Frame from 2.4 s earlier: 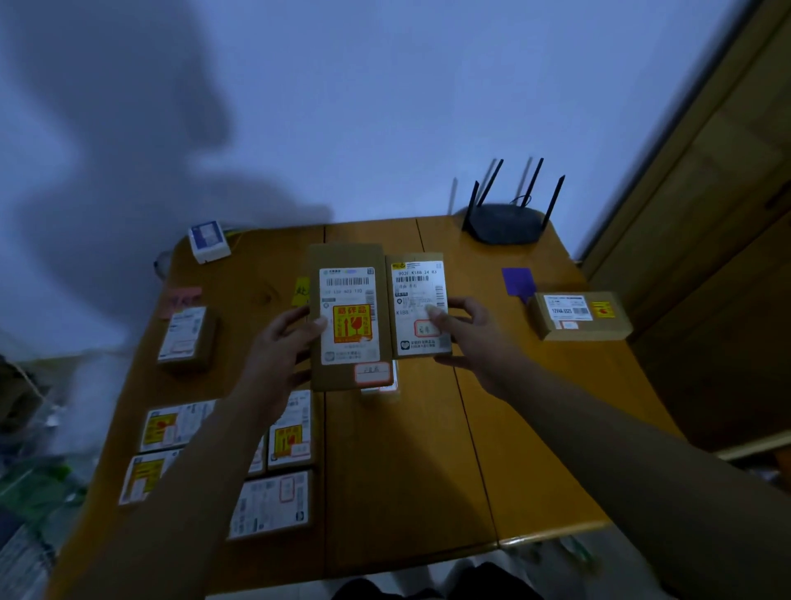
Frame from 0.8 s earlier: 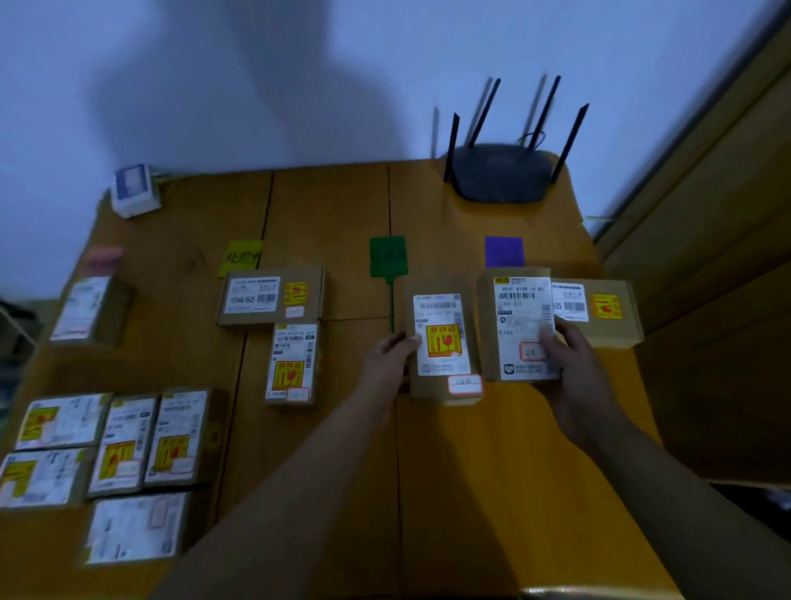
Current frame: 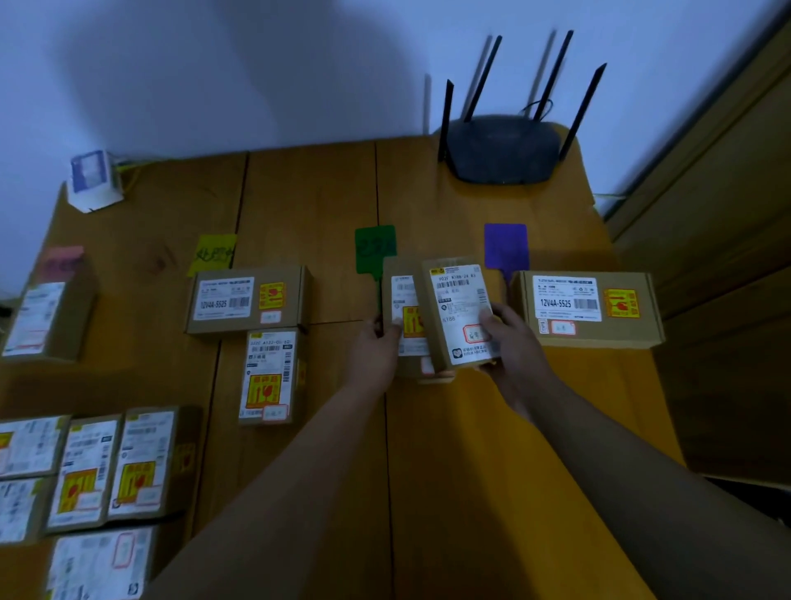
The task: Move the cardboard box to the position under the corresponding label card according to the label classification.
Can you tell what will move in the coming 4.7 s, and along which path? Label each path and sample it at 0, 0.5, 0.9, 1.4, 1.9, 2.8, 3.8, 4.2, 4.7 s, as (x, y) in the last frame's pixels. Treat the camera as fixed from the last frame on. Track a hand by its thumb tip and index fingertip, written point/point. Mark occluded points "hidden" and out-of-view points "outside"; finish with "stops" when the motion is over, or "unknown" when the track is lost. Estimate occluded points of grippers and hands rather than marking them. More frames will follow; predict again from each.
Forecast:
small cardboard box with white label: (461, 313) (525, 321) (556, 400) (552, 388) (564, 386) stops
small cardboard box with yellow fragile sticker: (84, 471) hidden hidden hidden hidden (77, 470) (19, 392) outside outside
small cardboard box with yellow fragile sticker: (143, 463) (143, 463) (143, 463) (143, 463) (143, 463) (138, 463) (40, 404) outside outside
left hand: (395, 316)/(386, 313) (516, 338)/(507, 305) (548, 413)/(538, 385) (523, 394)/(517, 372) (139, 443)/(156, 427) (30, 480)/(35, 489) outside outside outside
right hand: (478, 311)/(474, 303) (557, 331)/(558, 317) (581, 406)/(582, 393) (560, 384)/(570, 365) (199, 450)/(207, 440) (143, 490)/(174, 453) (77, 422)/(97, 396) outside outside

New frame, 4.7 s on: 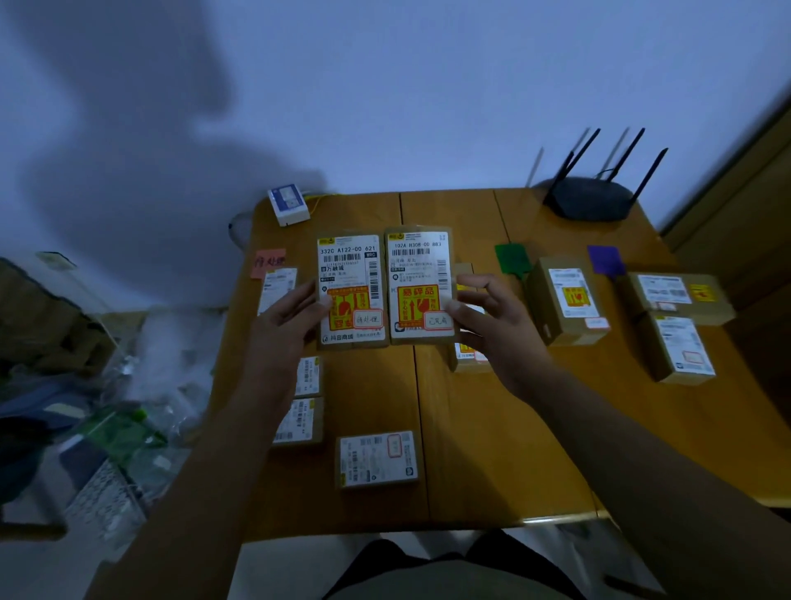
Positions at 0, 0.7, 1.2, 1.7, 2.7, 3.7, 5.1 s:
small cardboard box with yellow fragile sticker: (351, 289) (521, 340) (586, 369) (561, 359) (545, 364) (520, 334) (314, 296)
small cardboard box with yellow fragile sticker: (419, 285) (564, 347) (623, 378) (593, 366) (572, 375) stops
left hand: (329, 303)/(325, 282) (499, 352)/(490, 331) (573, 379)/(550, 364) (554, 368)/(526, 354) (535, 376)/(511, 360) (495, 348)/(482, 333) (253, 321)/(256, 308)
right hand: (449, 305)/(453, 289) (596, 357)/(599, 337) (660, 381)/(661, 362) (640, 367)/(635, 355) (607, 363)/(615, 351) (548, 335)/(535, 313) (323, 304)/(334, 297)

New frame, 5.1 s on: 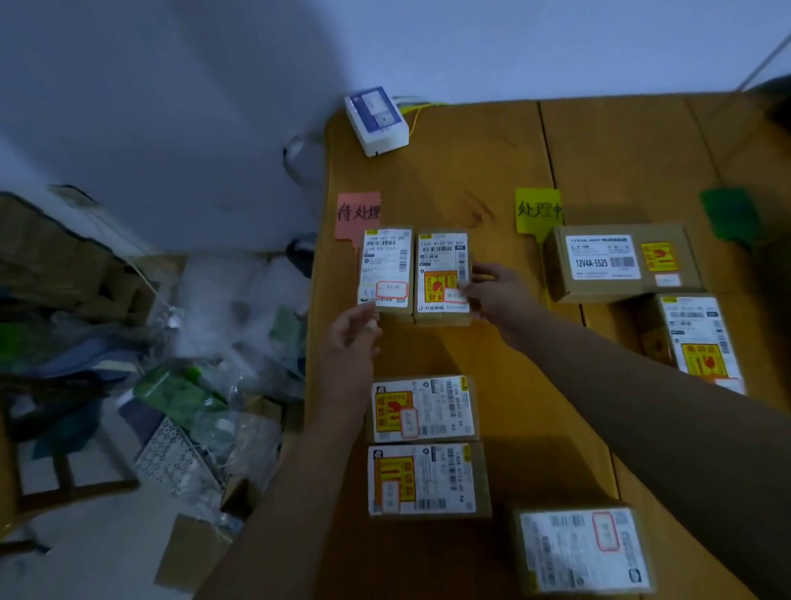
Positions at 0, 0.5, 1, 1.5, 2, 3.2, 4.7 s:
small cardboard box with yellow fragile sticker: (423, 409) (423, 409) (422, 400) (429, 398) (415, 410) (448, 361) (782, 453)
small cardboard box with yellow fragile sticker: (424, 480) (424, 480) (448, 472) (463, 479) (470, 487) (544, 378) outside
left hand: (370, 322)/(374, 303) (375, 400)/(351, 379) (381, 430)/(383, 435) (414, 440)/(384, 420) (384, 436)/(367, 464) (435, 374)/(404, 346) (785, 481)/(685, 405)
right hand: (456, 287)/(465, 273) (473, 365)/(495, 343) (467, 410)/(464, 395) (467, 406)/(473, 369) (468, 389)/(492, 349) (566, 340)/(568, 296) outside

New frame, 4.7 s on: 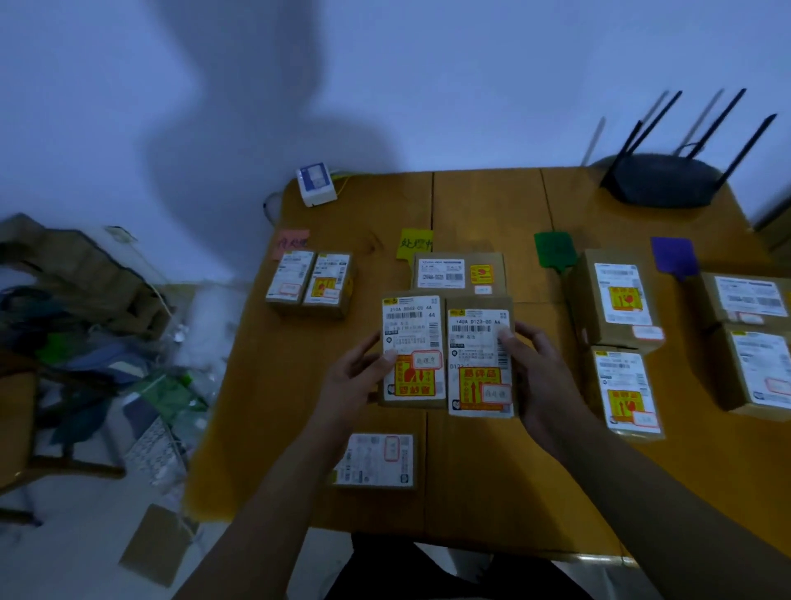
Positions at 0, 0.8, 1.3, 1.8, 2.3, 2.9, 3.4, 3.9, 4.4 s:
small cardboard box with yellow fragile sticker: (413, 349) (264, 298) (223, 342) (228, 368) (299, 335) (431, 300) (439, 315) (440, 338) (442, 330)
small cardboard box with yellow fragile sticker: (480, 359) (316, 303) (288, 358) (287, 347) (273, 345) stops
left hand: (394, 355)/(383, 330) (219, 303)/(226, 287) (190, 345)/(189, 328) (193, 368)/(198, 355) (266, 331)/(270, 314) (397, 301)/(398, 281) (411, 314)/(409, 296) (421, 341)/(415, 335) (414, 340)/(412, 332)
right hand: (501, 335)/(503, 323) (319, 285)/(336, 279) (285, 336)/(304, 333) (285, 329)/(297, 329) (306, 310)/(310, 316) (439, 301)/(451, 284) (470, 320)/(467, 308) (424, 363)/(463, 339) (434, 355)/(452, 332)

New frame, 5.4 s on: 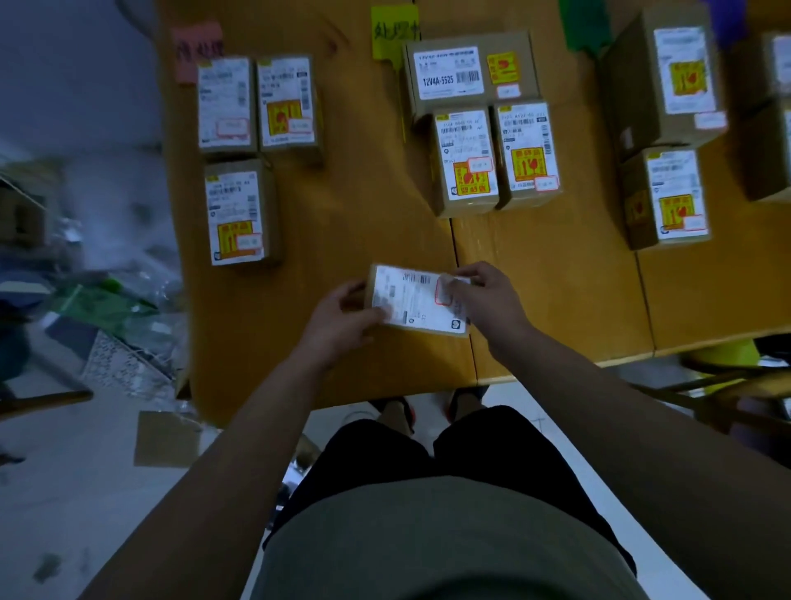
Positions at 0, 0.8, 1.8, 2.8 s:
small cardboard box with white label: (420, 299) (545, 44) outside (704, 195)
left hand: (390, 311)/(369, 283) (516, 65)/(486, 18) outside (684, 216)/(660, 191)
right hand: (441, 285)/(449, 281) (607, 115)/(610, 30) outside (762, 196)/(742, 193)

